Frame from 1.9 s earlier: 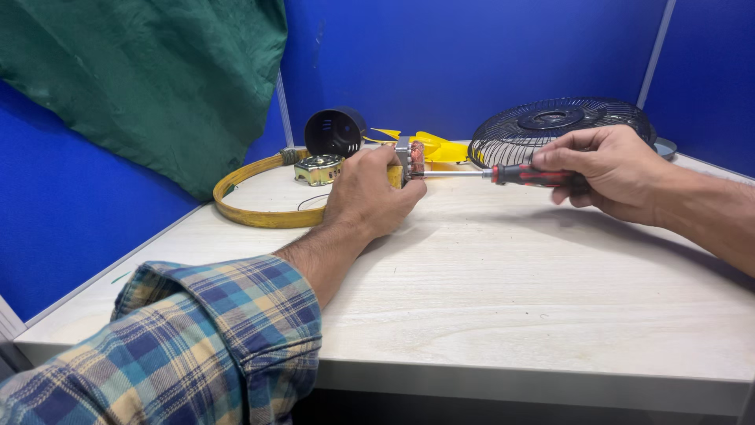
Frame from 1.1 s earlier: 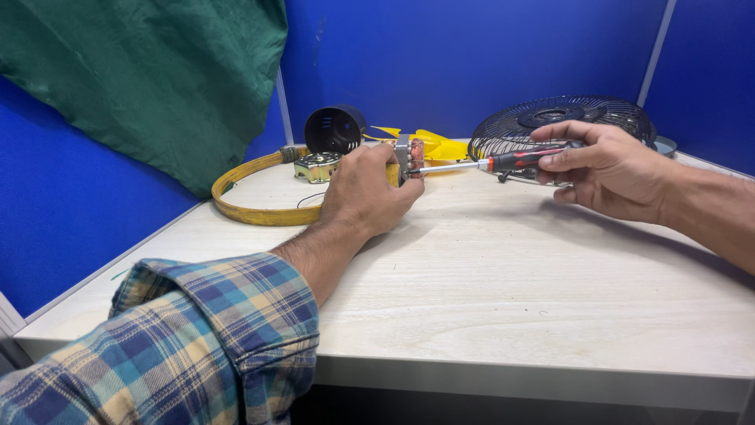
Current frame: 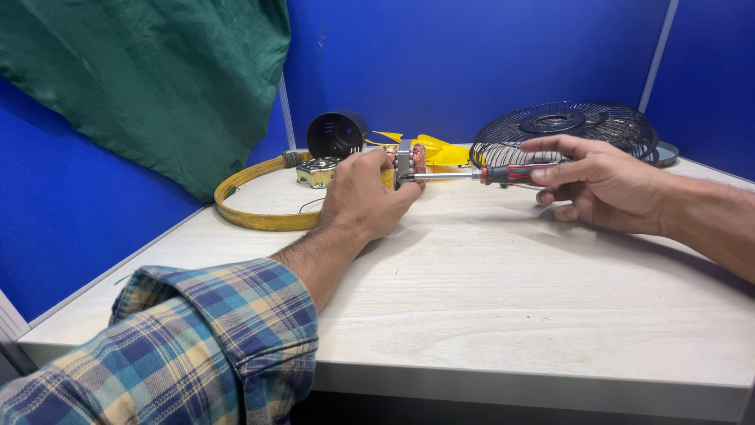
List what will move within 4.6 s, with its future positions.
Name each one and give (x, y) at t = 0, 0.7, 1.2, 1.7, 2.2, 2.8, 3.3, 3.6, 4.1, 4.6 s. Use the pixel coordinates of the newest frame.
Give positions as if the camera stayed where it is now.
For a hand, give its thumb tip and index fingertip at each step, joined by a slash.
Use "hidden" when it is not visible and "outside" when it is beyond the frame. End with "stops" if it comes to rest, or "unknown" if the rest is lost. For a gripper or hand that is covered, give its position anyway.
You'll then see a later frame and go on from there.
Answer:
right hand: (542, 175)/(530, 153) (532, 171)/(519, 149) (536, 156)/(518, 170) (534, 165)/(534, 160) (531, 181)/(534, 160) (541, 172)/(538, 145) (557, 150)/(543, 145) (534, 175)/(534, 141) (543, 147)/(525, 145) (538, 153)/(531, 162)

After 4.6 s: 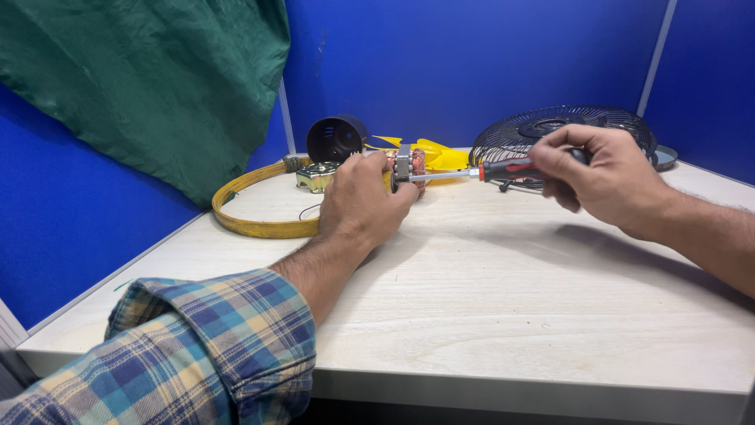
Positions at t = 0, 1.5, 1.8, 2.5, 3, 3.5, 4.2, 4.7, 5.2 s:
red and black screwdriver: (491, 171) (493, 175) (491, 172) (490, 171) (489, 170) (482, 174) (487, 197) (491, 200) (499, 196)
yellow clamp block with black knob: (387, 181) (389, 180) (387, 180) (386, 178) (384, 177) (380, 179) (390, 187) (397, 191) (405, 191)
left hand: (416, 186)/(392, 177) (418, 183)/(396, 183) (418, 185)/(394, 181) (419, 184)/(393, 180) (420, 185)/(392, 174) (415, 186)/(387, 187) (410, 196)/(391, 184) (401, 199)/(391, 192) (412, 198)/(398, 191)
right hand: (539, 156)/(532, 165) (546, 151)/(530, 137) (542, 174)/(537, 130) (546, 175)/(539, 133) (537, 177)/(528, 129) (526, 163)/(521, 163) (513, 211)/(508, 204) (506, 212)/(504, 207) (516, 218)/(510, 191)

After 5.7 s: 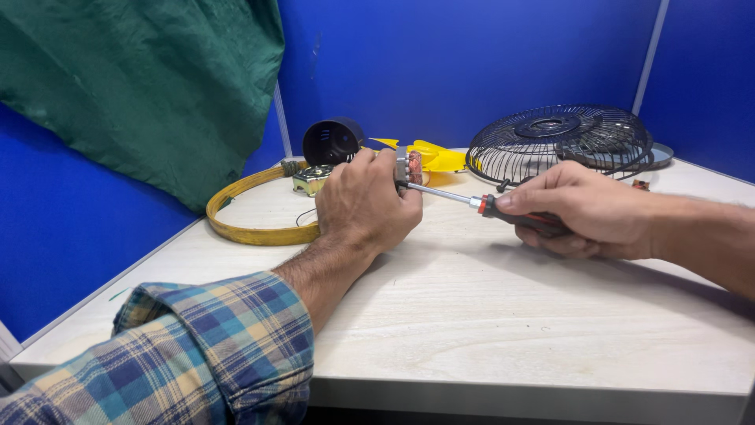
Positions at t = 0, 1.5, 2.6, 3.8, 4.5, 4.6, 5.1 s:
red and black screwdriver: (491, 205) (487, 180) (487, 178) (489, 193) (486, 181) (485, 192) (488, 172)
right hand: (502, 201)/(506, 235) (509, 195)/(507, 165) (508, 195)/(508, 168) (520, 191)/(519, 211) (520, 189)/(524, 189) (521, 187)/(532, 209) (525, 188)/(532, 162)

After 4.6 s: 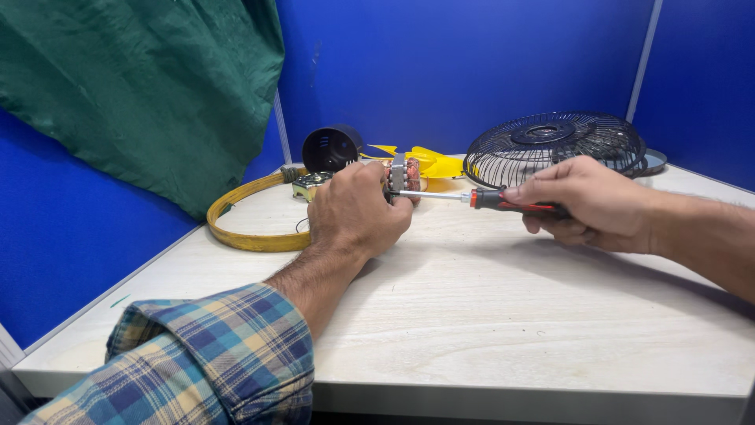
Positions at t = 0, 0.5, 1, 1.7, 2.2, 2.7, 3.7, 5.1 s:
red and black screwdriver: (483, 198) (485, 179) (484, 193) (487, 188) (489, 197) (482, 180) (500, 162) (488, 171)
yellow clamp block with black knob: (387, 194) (386, 188) (387, 188) (392, 187) (395, 195) (387, 191) (379, 178) (376, 176)
left hand: (400, 198)/(384, 194) (408, 193)/(387, 196) (409, 192)/(389, 192) (412, 195)/(388, 186) (406, 201)/(389, 188) (410, 195)/(386, 199) (403, 188)/(379, 175) (410, 185)/(379, 169)
right hand: (518, 193)/(528, 215) (522, 194)/(528, 168) (506, 199)/(499, 187) (515, 199)/(504, 172) (505, 189)/(512, 213) (512, 187)/(510, 166) (540, 150)/(530, 155) (527, 177)/(521, 163)

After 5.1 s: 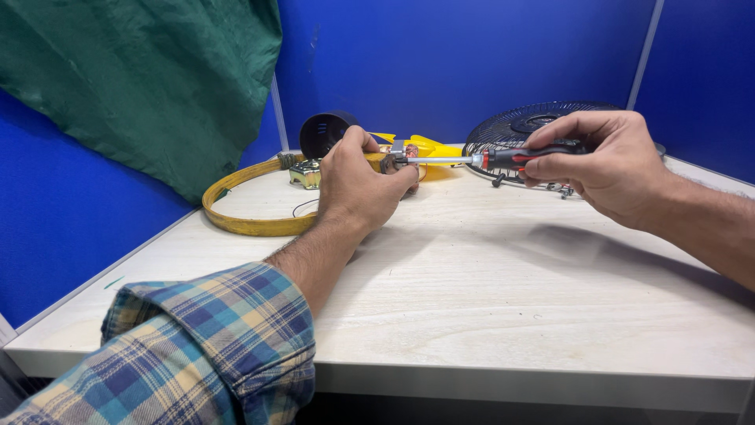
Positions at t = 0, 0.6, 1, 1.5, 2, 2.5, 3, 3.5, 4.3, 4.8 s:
red and black screwdriver: (493, 159) (491, 173) (482, 160) (492, 172) (490, 182) (487, 193) (490, 170) (511, 176) (516, 196) (516, 196)
yellow clamp block with black knob: (377, 163) (379, 161) (383, 178) (390, 188) (390, 193) (387, 193) (380, 189) (401, 192) (461, 189) (487, 202)
left hand: (413, 173)/(381, 156) (411, 170)/(383, 149) (357, 133)/(372, 168) (369, 139)/(377, 169) (368, 146)/(377, 172) (362, 150)/(372, 169) (365, 157)/(371, 168) (393, 162)/(386, 162) (480, 205)/(468, 120) (496, 213)/(485, 128)
right hand: (532, 165)/(527, 151) (531, 176)/(515, 172) (512, 178)/(509, 152) (526, 188)/(528, 170) (523, 187)/(512, 181) (515, 182)/(521, 204) (520, 186)/(516, 166) (542, 162)/(537, 180) (507, 205)/(486, 141) (505, 219)/(486, 171)

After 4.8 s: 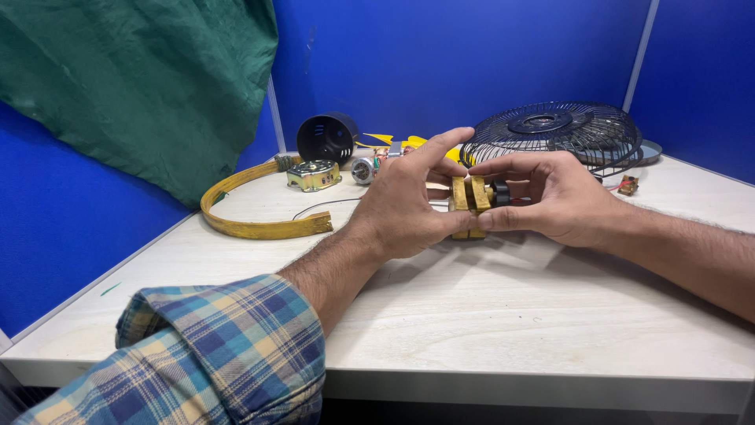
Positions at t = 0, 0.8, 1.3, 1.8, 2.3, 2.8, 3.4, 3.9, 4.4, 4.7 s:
curved yellow band: (211, 221) (211, 221) (211, 221) (171, 201) (163, 85) (467, 81) (499, 132) (454, 159) (460, 176) (469, 180)
yellow clamp block with black knob: (471, 204) (469, 200) (460, 206) (458, 206) (454, 207) (466, 213) (484, 222) (458, 197) (446, 196) (450, 192)
left hand: (480, 215)/(468, 132) (477, 213)/(461, 155) (338, 189)/(336, 177) (287, 236)/(277, 224) (334, 72)/(333, 67) (614, 161)/(614, 129) (489, 275)/(498, 200) (482, 203)/(449, 189) (466, 198)/(430, 175) (464, 203)/(444, 183)
right hand: (488, 221)/(470, 174) (487, 209)/(472, 169) (474, 211)/(459, 174) (465, 208)/(456, 171) (461, 208)/(452, 174) (499, 176)/(496, 146) (522, 156)/(510, 140) (524, 138)/(503, 140) (504, 175)/(487, 172) (507, 166)/(494, 177)

